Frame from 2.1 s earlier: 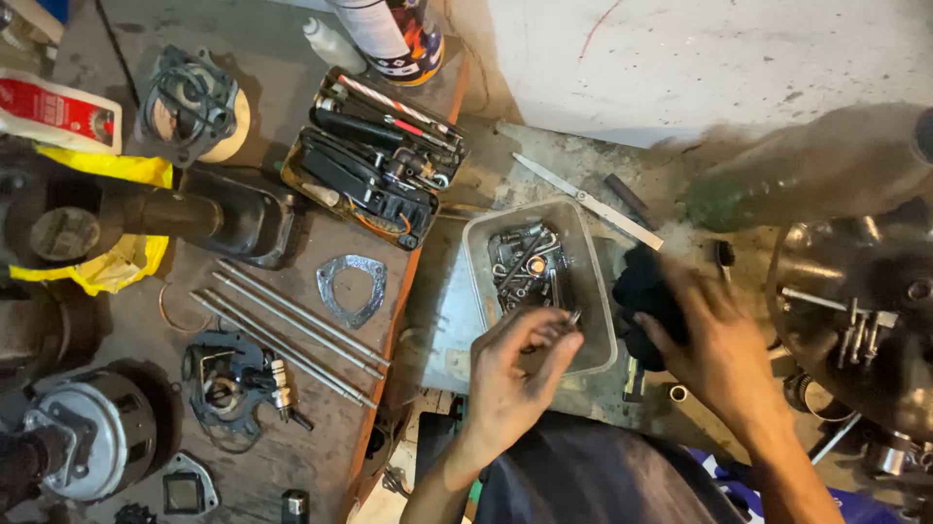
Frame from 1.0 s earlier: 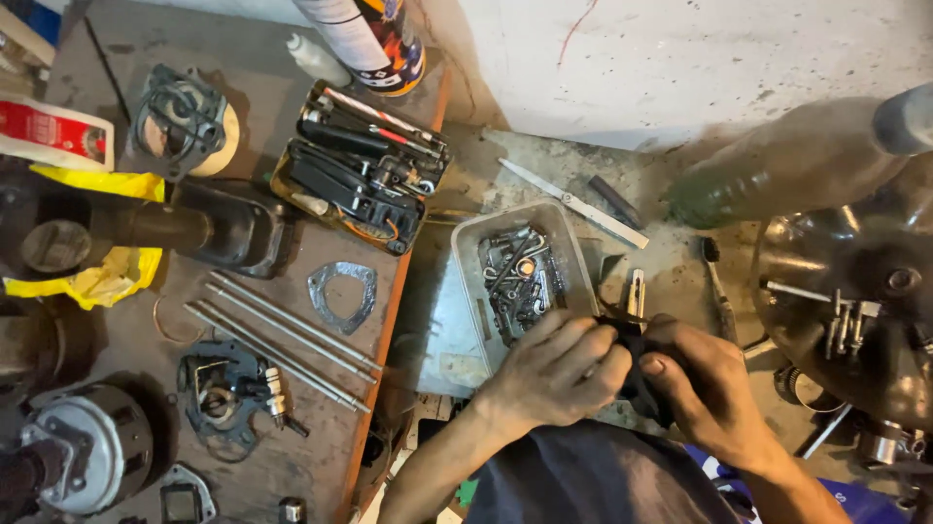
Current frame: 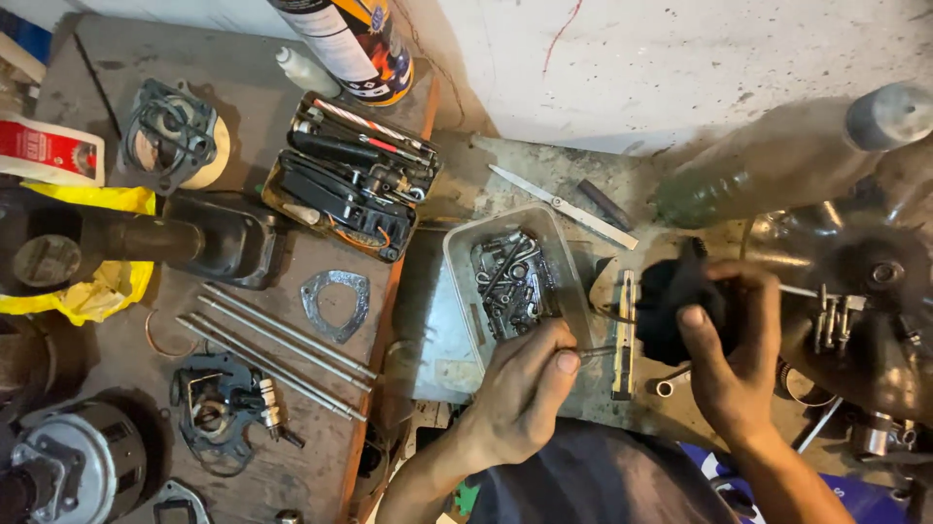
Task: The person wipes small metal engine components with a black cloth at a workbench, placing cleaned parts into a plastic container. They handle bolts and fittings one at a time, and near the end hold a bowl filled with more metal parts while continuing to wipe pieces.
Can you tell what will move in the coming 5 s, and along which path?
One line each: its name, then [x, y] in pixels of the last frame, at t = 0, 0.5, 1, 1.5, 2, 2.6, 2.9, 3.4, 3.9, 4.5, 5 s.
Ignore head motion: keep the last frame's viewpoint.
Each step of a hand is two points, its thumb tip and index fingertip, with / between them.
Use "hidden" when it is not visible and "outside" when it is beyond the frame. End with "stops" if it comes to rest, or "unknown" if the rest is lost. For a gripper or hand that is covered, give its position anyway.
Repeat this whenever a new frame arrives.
black cloth: [674, 306] [629, 356] [626, 409] [645, 429] [648, 357] [628, 378] [643, 335] [638, 379] [647, 383] [640, 385] [633, 361]
short steel bolt: [595, 351] [618, 358] [613, 362] [607, 367] [594, 360] [598, 361] [600, 362] [604, 363] [624, 392] hidden hidden
left hand: [569, 355]/[565, 364] [607, 375]/[591, 352] [611, 374]/[600, 386] [615, 379]/[587, 364] [570, 341]/[558, 363] [603, 359]/[588, 360] [589, 341]/[567, 385] [585, 355]/[576, 372] [625, 399]/[601, 381] [608, 379]/[586, 401] [595, 356]/[580, 376]
right hand: [696, 303]/[721, 283] [644, 376]/[645, 330] [653, 379]/[641, 353] [640, 377]/[638, 376] [697, 342]/[683, 314] [628, 370]/[613, 344] [632, 416]/[636, 388] [654, 352]/[632, 323] [645, 395]/[625, 368] [622, 392]/[622, 357] [612, 385]/[620, 350]

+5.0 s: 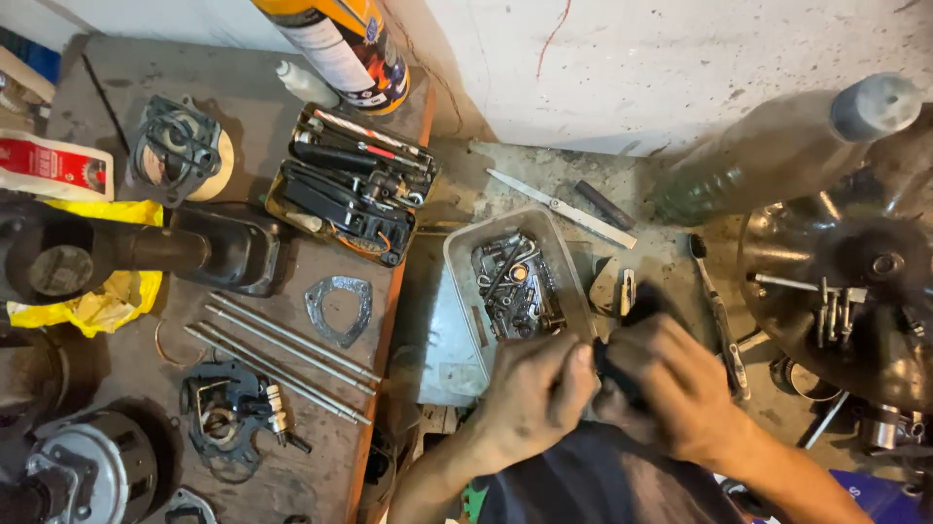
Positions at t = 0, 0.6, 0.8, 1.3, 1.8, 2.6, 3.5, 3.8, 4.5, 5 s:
black cloth: [627, 357] [616, 377] [609, 347] [683, 339] [631, 359] [657, 394] [654, 380] [796, 407] [866, 405] [669, 371]
short steel bolt: hidden hidden hidden [582, 323] hidden hidden [622, 351] hidden hidden hidden
left hand: [589, 352]/[575, 372] [582, 353]/[562, 362] [579, 340]/[570, 363] [580, 349]/[560, 327] [600, 363]/[592, 338] [624, 402]/[595, 389] [597, 344]/[593, 359] [607, 341]/[607, 338] [518, 340]/[529, 293] [500, 298]/[492, 269]
right hand: [607, 380]/[614, 346] [613, 377]/[606, 344] [623, 375]/[629, 348] [694, 333]/[703, 307] [639, 378]/[630, 334] [640, 381]/[633, 359] [634, 376]/[638, 341] [769, 377]/[773, 349] [915, 377]/[892, 378] [655, 341]/[649, 333]

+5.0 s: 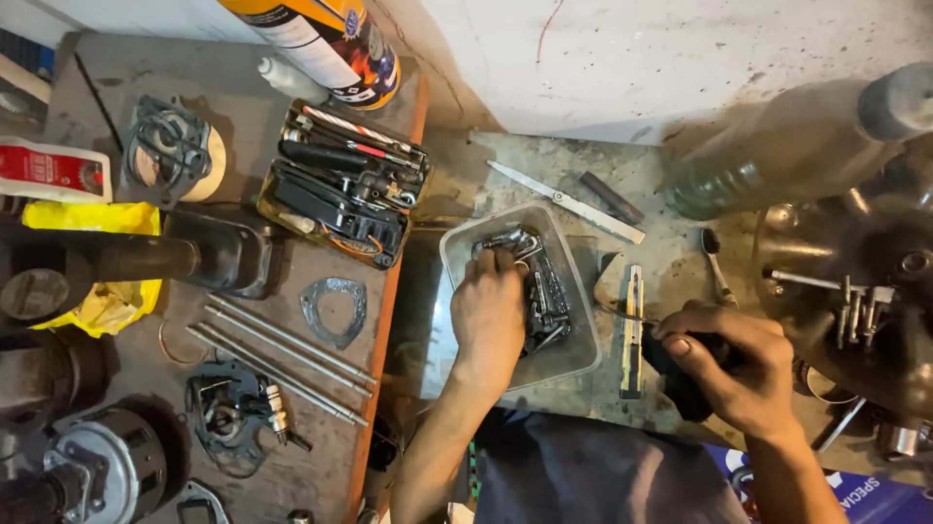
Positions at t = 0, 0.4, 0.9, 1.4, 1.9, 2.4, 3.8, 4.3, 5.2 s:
black cloth: [688, 371] [688, 350] [621, 322] [628, 361] [635, 356] [624, 346] [633, 422] [615, 293] [627, 303]
long steel bolt: hidden hidden [602, 286] hidden hidden hidden [567, 301] hidden hidden
left hand: [512, 289]/[504, 259] [529, 297]/[527, 250] [599, 330]/[592, 316] [588, 352]/[594, 327] [608, 373]/[618, 342] [604, 362]/[612, 332] [622, 436]/[608, 399] [601, 282]/[584, 312] [614, 298]/[589, 295]
right hand: [673, 339]/[668, 331] [701, 320]/[691, 306] [628, 331]/[622, 286] [643, 321]/[614, 307] [623, 366]/[608, 368] [614, 371]/[619, 376] [664, 458]/[622, 427] [630, 333]/[636, 286] [616, 327]/[626, 344]

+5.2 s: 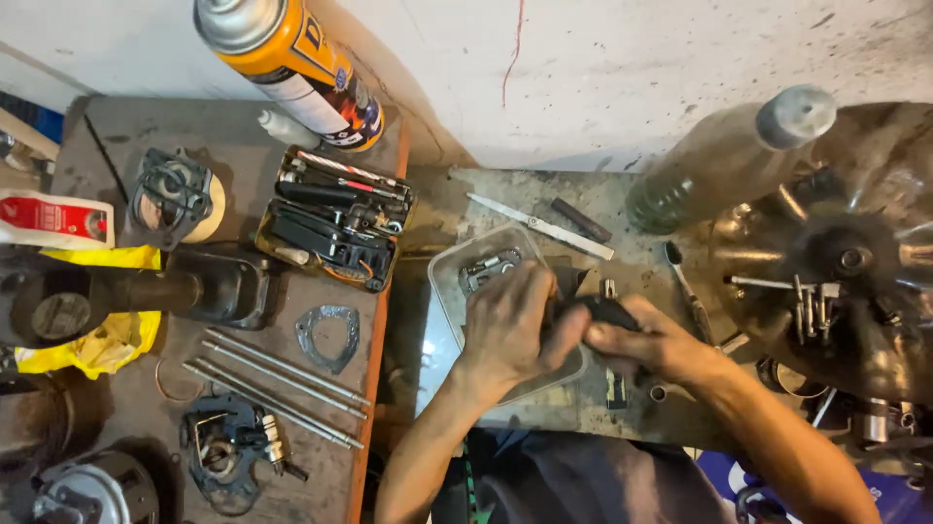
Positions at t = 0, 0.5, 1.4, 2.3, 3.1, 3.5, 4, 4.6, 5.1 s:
black cloth: [595, 313] [584, 308] [629, 309] [676, 292] [604, 328] [614, 323] [603, 340] [611, 311] [629, 316]
long steel bolt: hidden hidden [642, 233] [545, 314] [589, 336] [613, 348] [601, 336] [586, 322] hidden
left hand: [572, 301]/[552, 301] [565, 287]/[554, 301] [604, 361]/[600, 379] [536, 361]/[525, 345] [580, 350]/[573, 337] [599, 364]/[601, 334] [577, 352]/[573, 350] [569, 344]/[556, 336] [628, 367]/[620, 362]
right hand: [586, 336]/[598, 352] [577, 336]/[595, 297] [615, 312]/[605, 295] [708, 259]/[702, 262] [603, 347]/[598, 306] [623, 302]/[603, 312] [595, 342]/[603, 335] [627, 342]/[632, 304] [797, 318]/[790, 300]

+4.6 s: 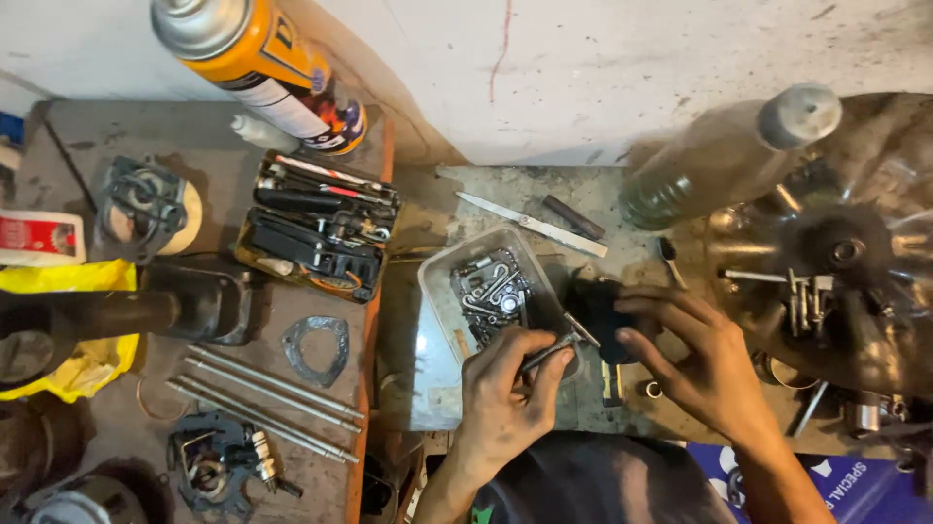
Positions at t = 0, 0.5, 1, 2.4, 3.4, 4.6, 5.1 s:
long steel bolt: [580, 329] hidden hidden hidden hidden hidden [753, 237]
left hand: [564, 352]/[550, 345] [624, 372]/[615, 367] [596, 364]/[592, 356] [602, 367]/[599, 363] [529, 310]/[523, 302] [424, 310]/[409, 296] [534, 366]/[526, 340]
right hand: [622, 346]/[626, 306] [793, 316]/[786, 298] [869, 270]/[882, 206] [826, 284]/[775, 250] [807, 243]/[778, 218] [510, 338]/[483, 317] [553, 345]/[546, 338]

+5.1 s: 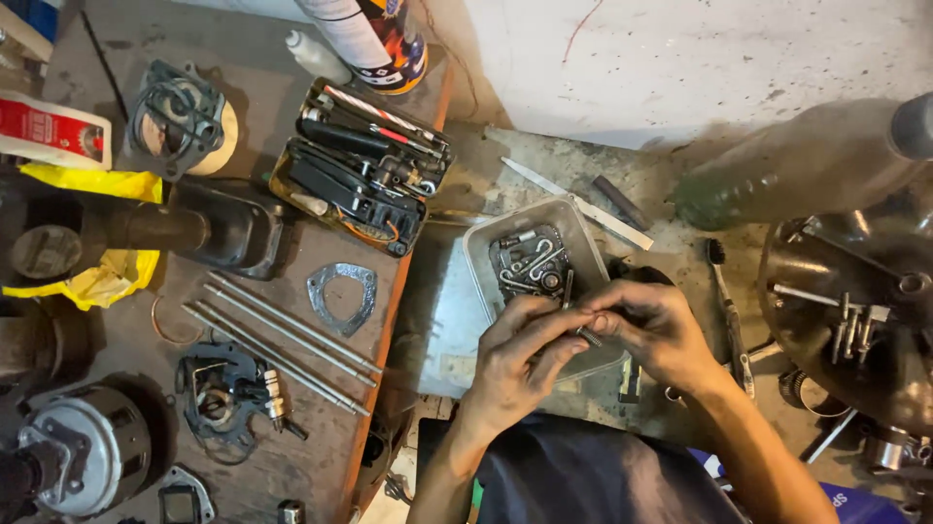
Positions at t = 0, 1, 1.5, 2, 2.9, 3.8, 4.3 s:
black cloth: [644, 279] [694, 328] [714, 375] [729, 318] [713, 409] [701, 406] [673, 438]
steel bolt: [588, 335] [523, 323] [609, 366] [707, 414] hidden hidden hidden
left hand: [582, 343]/[579, 315] [529, 334]/[525, 314] [662, 398]/[662, 374] [699, 429]/[693, 412] [676, 416]/[671, 389] [654, 406]/[656, 389] [645, 408]/[641, 390]
right hand: [594, 324]/[586, 316] [725, 306]/[750, 263] [714, 421]/[744, 379] [727, 325]/[728, 308] [747, 431]/[771, 407] [696, 409]/[702, 381] [677, 406]/[658, 375]

